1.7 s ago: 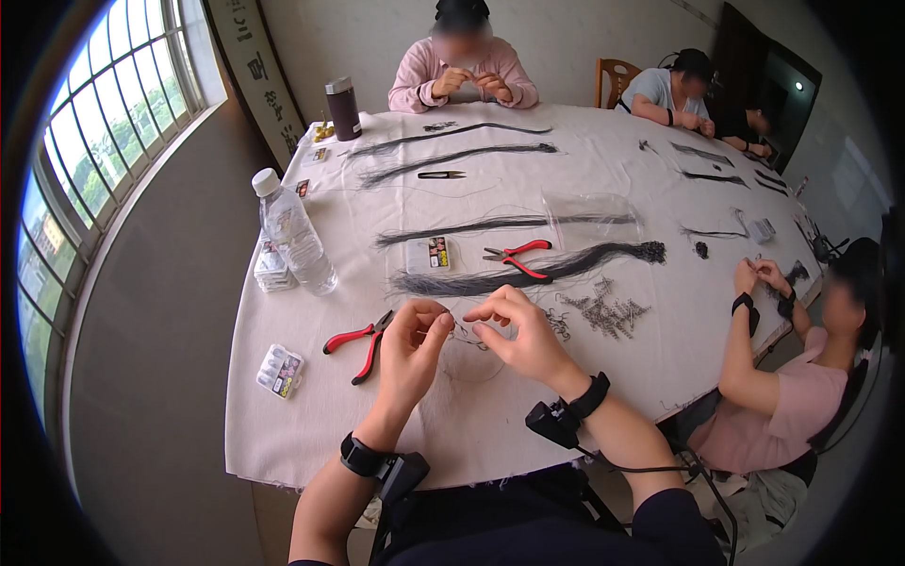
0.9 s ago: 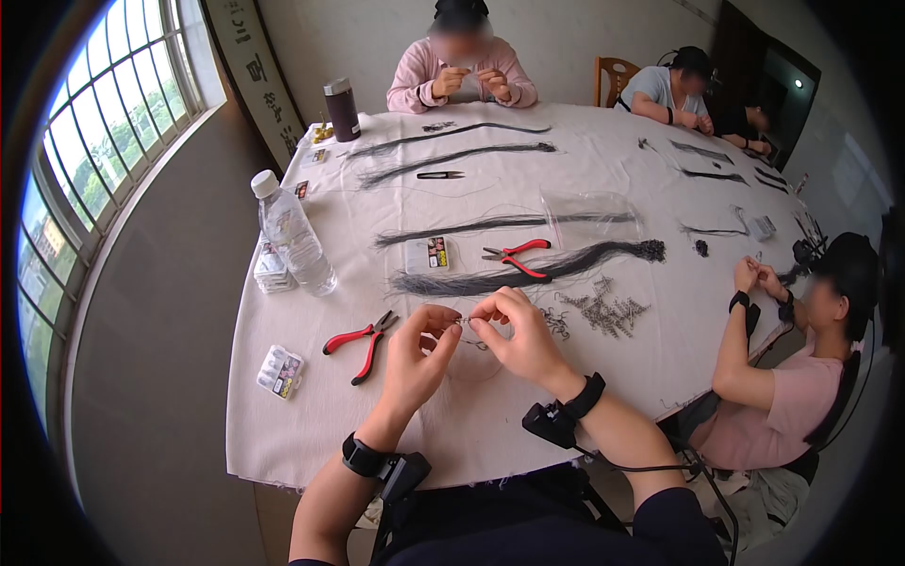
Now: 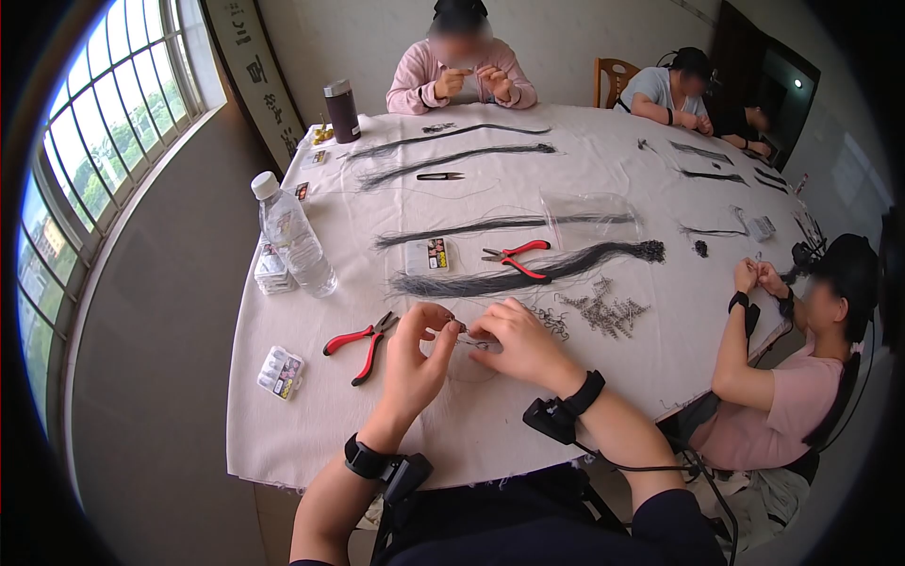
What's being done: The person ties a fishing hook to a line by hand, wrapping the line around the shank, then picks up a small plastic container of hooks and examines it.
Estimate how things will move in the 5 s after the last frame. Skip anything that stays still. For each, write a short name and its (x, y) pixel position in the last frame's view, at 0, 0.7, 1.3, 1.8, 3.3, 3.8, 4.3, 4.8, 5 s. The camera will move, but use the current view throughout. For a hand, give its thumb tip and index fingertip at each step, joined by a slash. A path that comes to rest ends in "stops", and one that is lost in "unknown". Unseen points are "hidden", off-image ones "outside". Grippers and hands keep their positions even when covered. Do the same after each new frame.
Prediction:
left hand: (452, 325)/(447, 320) (453, 326)/(450, 318) (467, 341)/(463, 333) (472, 348)/(469, 341) (475, 347)/(471, 331) (470, 343)/(471, 332) (469, 340)/(471, 334) (470, 341)/(468, 331) (467, 337)/(461, 329)
right hand: (475, 352)/(477, 334) (476, 350)/(478, 337) (479, 345)/(481, 338) (477, 347)/(479, 338) (486, 333)/(480, 316) (480, 331)/(479, 323) (482, 332)/(479, 323) (482, 330)/(481, 314) (482, 327)/(485, 308)

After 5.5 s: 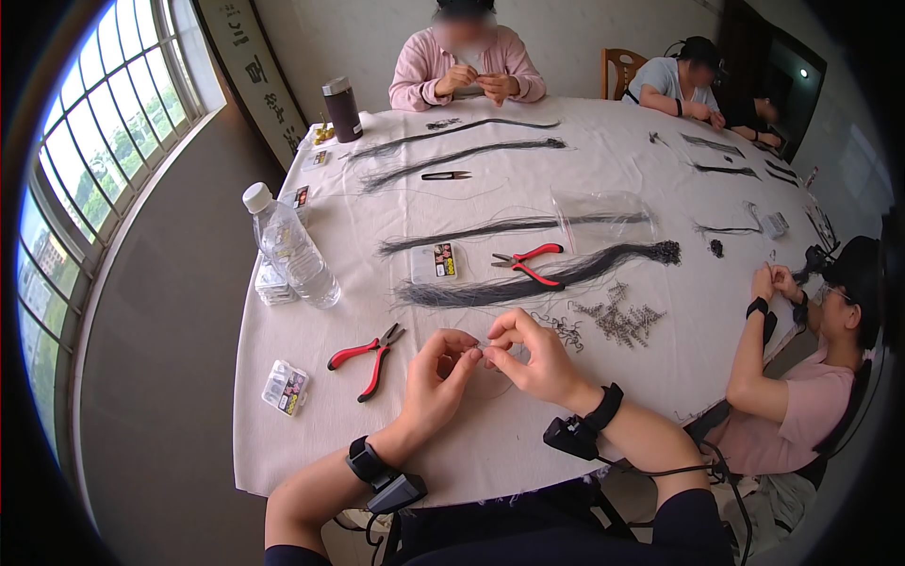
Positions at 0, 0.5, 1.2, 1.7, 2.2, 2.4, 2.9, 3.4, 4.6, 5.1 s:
right hand: (490, 352)/(495, 335) (491, 349)/(493, 334) (492, 342)/(490, 337) (486, 350)/(484, 345) (490, 348)/(488, 341) (489, 348)/(489, 346) (487, 346)/(489, 342) (480, 366)/(481, 351) (485, 351)/(487, 347) (487, 348)/(487, 340)

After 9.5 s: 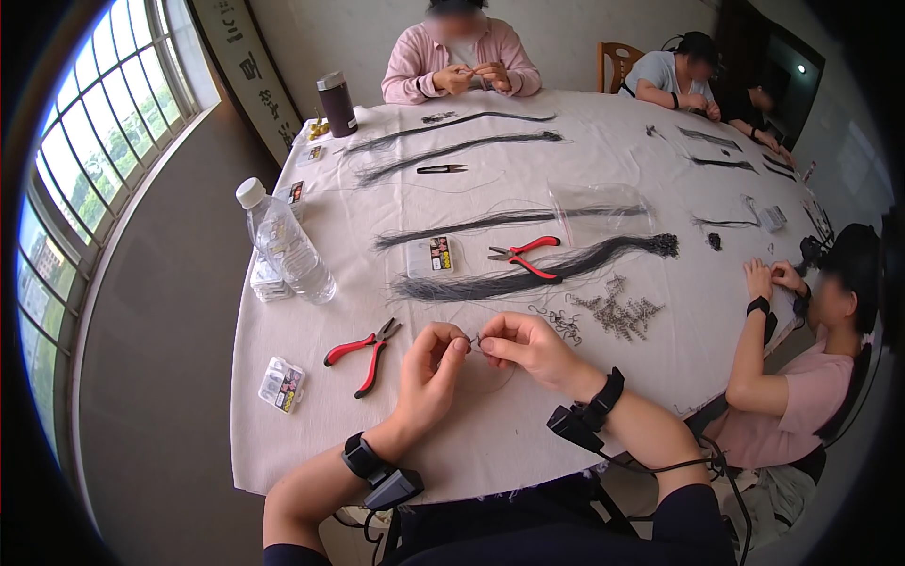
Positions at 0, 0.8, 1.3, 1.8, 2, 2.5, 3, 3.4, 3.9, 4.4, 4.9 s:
right hand: (485, 345)/(478, 344) (483, 347)/(484, 345) (487, 342)/(490, 340) (484, 345)/(488, 339) (484, 343)/(490, 333) (487, 345)/(493, 333) (493, 337)/(482, 332) (485, 348)/(482, 343) (490, 339)/(488, 335) (489, 341)/(478, 332) (487, 346)/(488, 345)

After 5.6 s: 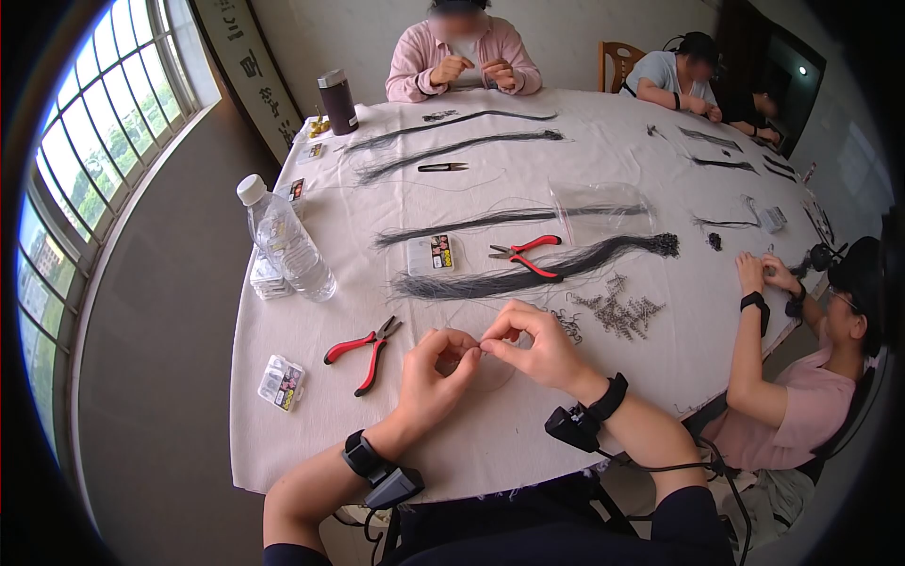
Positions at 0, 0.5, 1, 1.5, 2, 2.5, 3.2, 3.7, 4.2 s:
thin fishing line: (486, 389) (487, 389) (487, 389) (490, 385) (487, 388) (488, 387) (516, 345) (515, 345) (477, 366)
left hand: (473, 352)/(470, 349) (473, 353)/(469, 350) (474, 354)/(471, 348) (478, 356)/(473, 345) (468, 344)/(458, 340) (476, 356)/(466, 344) (469, 355)/(468, 343) (469, 353)/(468, 343) (334, 372)/(320, 352)
right hand: (488, 345)/(488, 341) (487, 342)/(489, 339) (490, 339)/(491, 341) (498, 322)/(498, 325) (489, 356)/(490, 355) (487, 345)/(487, 343) (717, 287)/(722, 287) (697, 301)/(702, 302) (620, 297)/(628, 295)

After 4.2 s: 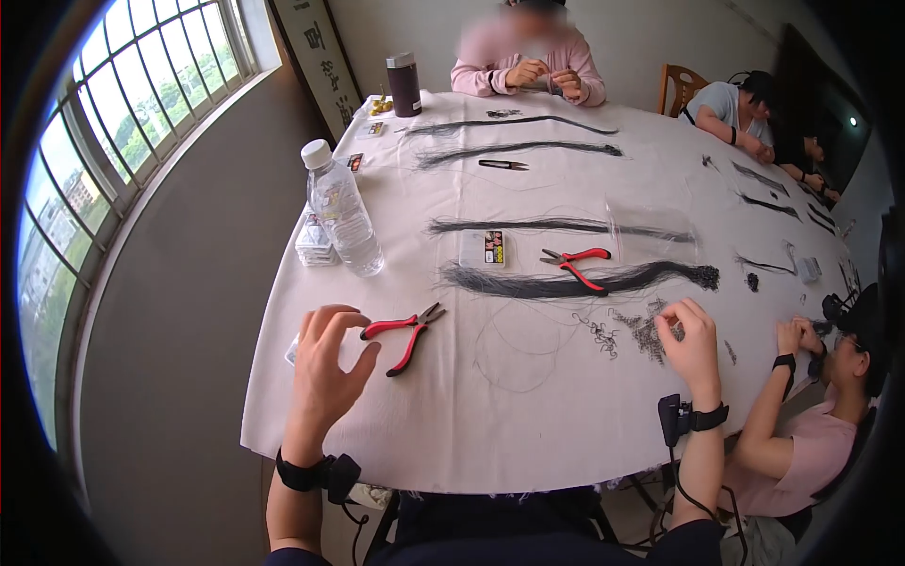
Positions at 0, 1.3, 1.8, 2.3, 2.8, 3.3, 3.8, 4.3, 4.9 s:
small clear plastic hook box: (294, 351) (523, 341) (528, 349) (527, 344) stops
left hand: (373, 349)/(363, 326) (499, 362)/(484, 329) (504, 367)/(498, 326) (501, 371)/(494, 326) (501, 375)/(497, 330) (498, 372)/(493, 333) (500, 374)/(495, 333) (502, 375)/(494, 317) (499, 370)/(492, 317)
right hand: (660, 320)/(668, 320) (552, 317)/(536, 321) (552, 319)/(529, 325) (555, 316)/(536, 303) (554, 318)/(535, 305) (556, 330)/(547, 306) (557, 329)/(545, 308) (559, 318)/(542, 299) (556, 323)/(540, 297)

